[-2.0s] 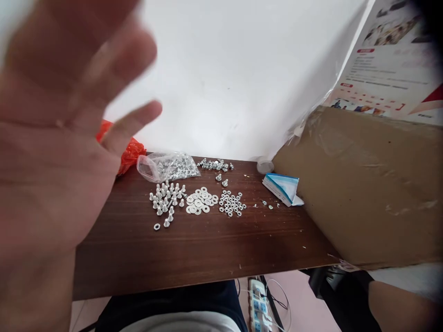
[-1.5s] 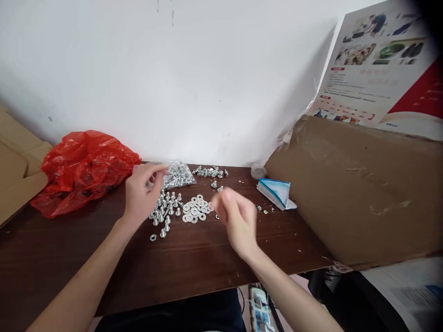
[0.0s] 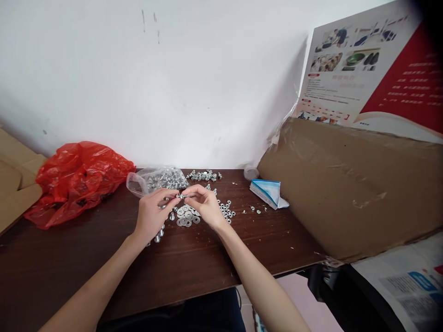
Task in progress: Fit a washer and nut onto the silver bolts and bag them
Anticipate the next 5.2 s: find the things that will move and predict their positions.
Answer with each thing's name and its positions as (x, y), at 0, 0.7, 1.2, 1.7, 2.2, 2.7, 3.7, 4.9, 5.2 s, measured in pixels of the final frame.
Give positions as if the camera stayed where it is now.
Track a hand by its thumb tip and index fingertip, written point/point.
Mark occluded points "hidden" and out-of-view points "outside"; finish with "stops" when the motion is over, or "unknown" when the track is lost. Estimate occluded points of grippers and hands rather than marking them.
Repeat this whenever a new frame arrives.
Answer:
left hand: (179, 198)/(180, 194) (182, 200)/(181, 198) (183, 201)/(184, 190) (177, 201)/(179, 198) (176, 201)/(177, 203) (178, 204)/(181, 204) (177, 202)/(180, 202) stops
right hand: (182, 199)/(183, 193) (182, 197)/(182, 194) (183, 198)/(184, 193) (180, 201)/(183, 196) (180, 200)/(183, 197) (179, 200)/(183, 202) (179, 205)/(182, 198) (180, 207)/(184, 198) (181, 206)/(186, 197)

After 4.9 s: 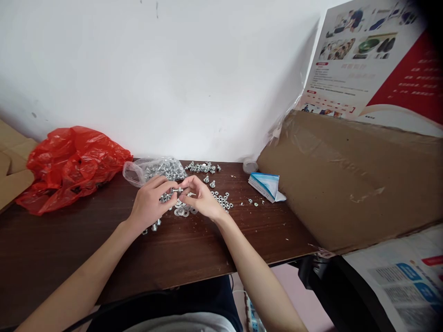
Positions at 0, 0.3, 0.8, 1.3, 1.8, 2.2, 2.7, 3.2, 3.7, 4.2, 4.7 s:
left hand: (174, 191)/(178, 191) (175, 191)/(179, 190) (174, 190)/(178, 189) (175, 190)/(178, 188) (174, 190)/(179, 188) (174, 190)/(180, 188) (175, 190)/(180, 188) (173, 190)/(178, 187) (172, 187)/(176, 179) (178, 192)/(182, 183) (176, 190)/(182, 182)
right hand: (177, 197)/(181, 188) (178, 196)/(183, 187) (181, 185)/(180, 193) (178, 194)/(181, 184) (180, 186)/(179, 187) (182, 188)/(184, 182) (181, 188)/(183, 186) (178, 189)/(178, 188) (182, 185)/(181, 185) (175, 192)/(176, 188) (178, 190)/(178, 186)

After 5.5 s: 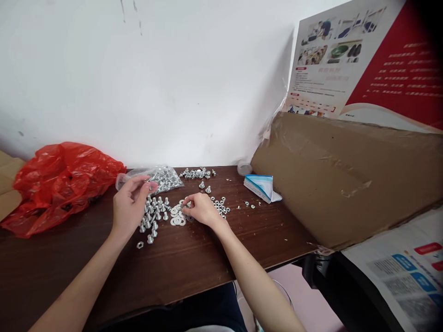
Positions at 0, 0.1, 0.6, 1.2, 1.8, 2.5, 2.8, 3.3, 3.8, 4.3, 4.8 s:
silver bolt: (150, 187) (147, 188) (136, 196) (132, 221) (132, 221) (133, 221) (133, 221) hidden hidden hidden hidden
silver bolt with washer and nut: (208, 189) (208, 189) (208, 189) (208, 189) (208, 189) (208, 189) (208, 190) (187, 189) (169, 203) stops
left hand: (150, 183)/(150, 177) (148, 183)/(149, 176) (138, 193)/(134, 194) (132, 211)/(128, 212) (133, 217)/(136, 216) (125, 210)/(131, 213) (126, 198)/(134, 203) (162, 202)/(170, 197) (168, 205)/(171, 200) stops
right hand: (182, 211)/(182, 206) (179, 205)/(183, 197) (212, 192)/(206, 191) (211, 196)/(205, 194) (214, 196)/(205, 194) (213, 188)/(211, 185) (208, 190)/(207, 185) (190, 185)/(191, 185) (171, 199)/(171, 202) (172, 198)/(172, 203) (173, 196)/(173, 203)

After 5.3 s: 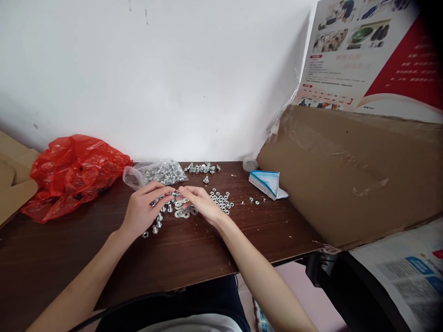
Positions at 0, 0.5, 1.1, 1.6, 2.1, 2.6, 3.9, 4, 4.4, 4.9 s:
right hand: (177, 187)/(174, 197) (175, 196)/(177, 188) (177, 188)/(175, 188) (177, 187)/(174, 195) (175, 196)/(173, 189) (175, 197)/(176, 189) (177, 200)/(179, 190) (177, 194)/(178, 188) (177, 194)/(176, 189) (173, 197)/(173, 193)

